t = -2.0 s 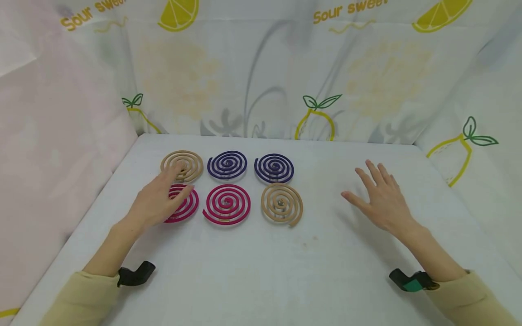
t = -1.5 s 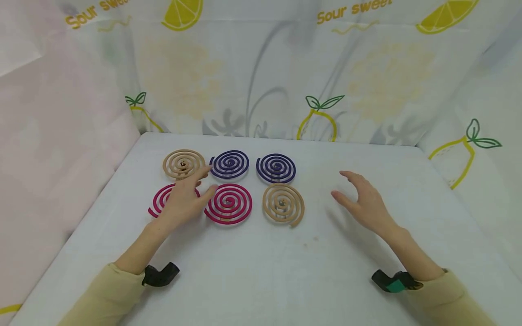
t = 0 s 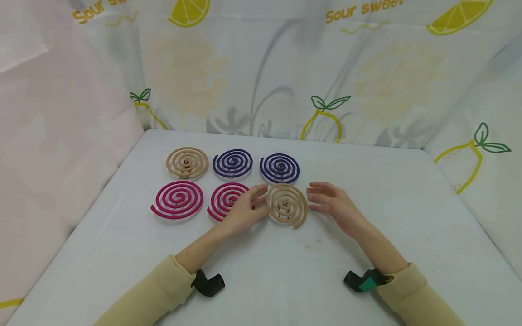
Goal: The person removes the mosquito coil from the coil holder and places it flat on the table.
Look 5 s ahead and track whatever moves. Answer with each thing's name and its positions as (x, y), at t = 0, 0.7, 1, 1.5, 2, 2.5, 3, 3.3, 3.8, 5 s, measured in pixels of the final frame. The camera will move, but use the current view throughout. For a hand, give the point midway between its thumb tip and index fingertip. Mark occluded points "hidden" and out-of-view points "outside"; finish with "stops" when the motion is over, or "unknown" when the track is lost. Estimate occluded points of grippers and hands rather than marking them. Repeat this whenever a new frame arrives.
tan mosquito coil: (286, 205) (287, 205) (288, 204) (289, 200) (292, 192) (300, 184) (308, 175) (312, 170) (315, 158) (323, 151)
left hand: (264, 196) (266, 200) (266, 200) (266, 197) (270, 190) (279, 179) (286, 173) (291, 169) (294, 158) (304, 150)
right hand: (307, 190) (305, 194) (304, 196) (304, 195) (309, 189) (316, 182) (324, 176) (327, 170) (331, 159) (339, 152)

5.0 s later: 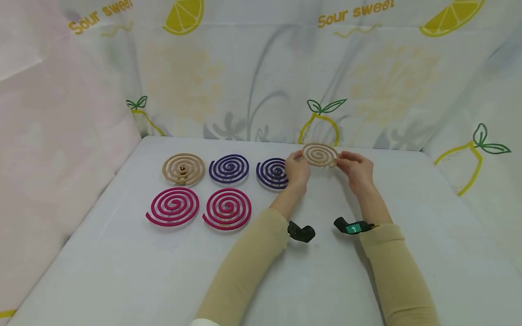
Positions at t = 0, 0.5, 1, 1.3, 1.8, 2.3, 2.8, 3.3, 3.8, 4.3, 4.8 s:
left hand: (301, 153) (303, 160) (303, 159) (302, 161) (303, 162) (298, 166) (262, 155) (254, 161) (258, 166) (256, 169) (256, 171)
right hand: (336, 156) (333, 161) (332, 161) (331, 161) (332, 159) (334, 141) (320, 143) (309, 151) (299, 160) (292, 170) (290, 173)

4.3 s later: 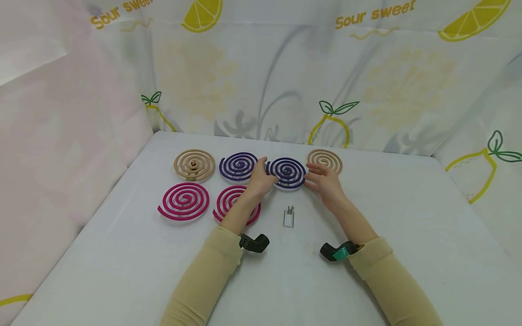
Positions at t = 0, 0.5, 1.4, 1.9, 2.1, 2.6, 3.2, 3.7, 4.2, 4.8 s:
purple mosquito coil: (286, 172) (287, 172) (288, 170) (291, 168) (293, 168) (307, 166) (325, 171) (327, 181) (328, 186) (329, 190)
left hand: (267, 168) (267, 170) (267, 167) (270, 165) (270, 165) (284, 161) (301, 166) (303, 175) (303, 179) (303, 180)
right hand: (303, 170) (300, 174) (301, 172) (305, 168) (308, 167) (322, 163) (342, 171) (345, 177) (345, 181) (347, 183)

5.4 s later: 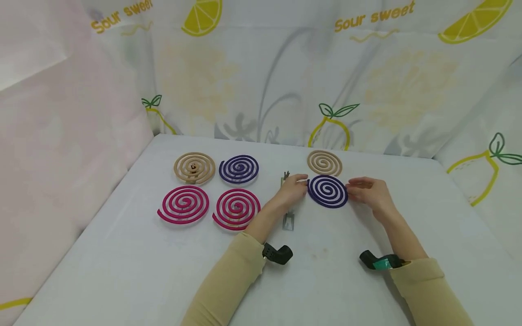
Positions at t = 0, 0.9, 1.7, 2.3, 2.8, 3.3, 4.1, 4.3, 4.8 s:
pink mosquito coil: (237, 209) (237, 209) (237, 209) (237, 209) (238, 208) (238, 204) (246, 198) (248, 198) (266, 199)
left hand: (303, 182) (284, 178) (222, 187) (223, 194) (225, 196) (225, 193) (226, 188) (227, 187) (245, 189)
right hand: (345, 186) (316, 178) (260, 191) (252, 206) (252, 205) (254, 202) (261, 195) (264, 193) (283, 196)

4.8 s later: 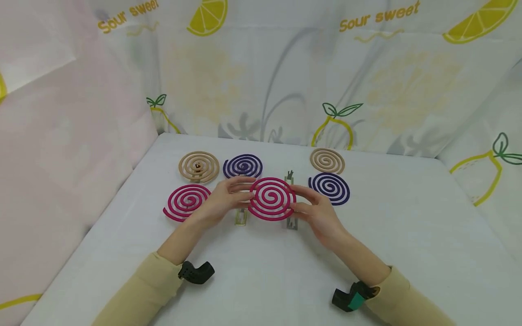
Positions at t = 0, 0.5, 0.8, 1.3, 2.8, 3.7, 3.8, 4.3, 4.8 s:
pink mosquito coil: (271, 198) (298, 201) (311, 201) (325, 199) (341, 209) (338, 218) (337, 220) (336, 224) (336, 225)
left hand: (250, 188) (275, 189) (287, 189) (301, 185) (319, 200) (319, 207) (320, 208) stops
right hand: (287, 195) (315, 196) (328, 195) (344, 191) (357, 194) (352, 208) (351, 210) (349, 215) (348, 215)

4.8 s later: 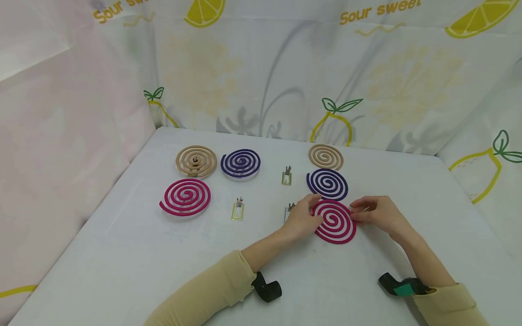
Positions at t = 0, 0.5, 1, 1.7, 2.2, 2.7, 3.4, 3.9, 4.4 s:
left hand: (319, 207) (319, 207) (319, 207) (320, 203) (312, 187) (274, 156) (227, 141) (213, 144) (213, 150)
right hand: (346, 211) (345, 211) (344, 209) (345, 206) (348, 195) (348, 191) (304, 167) (275, 151) (261, 150)

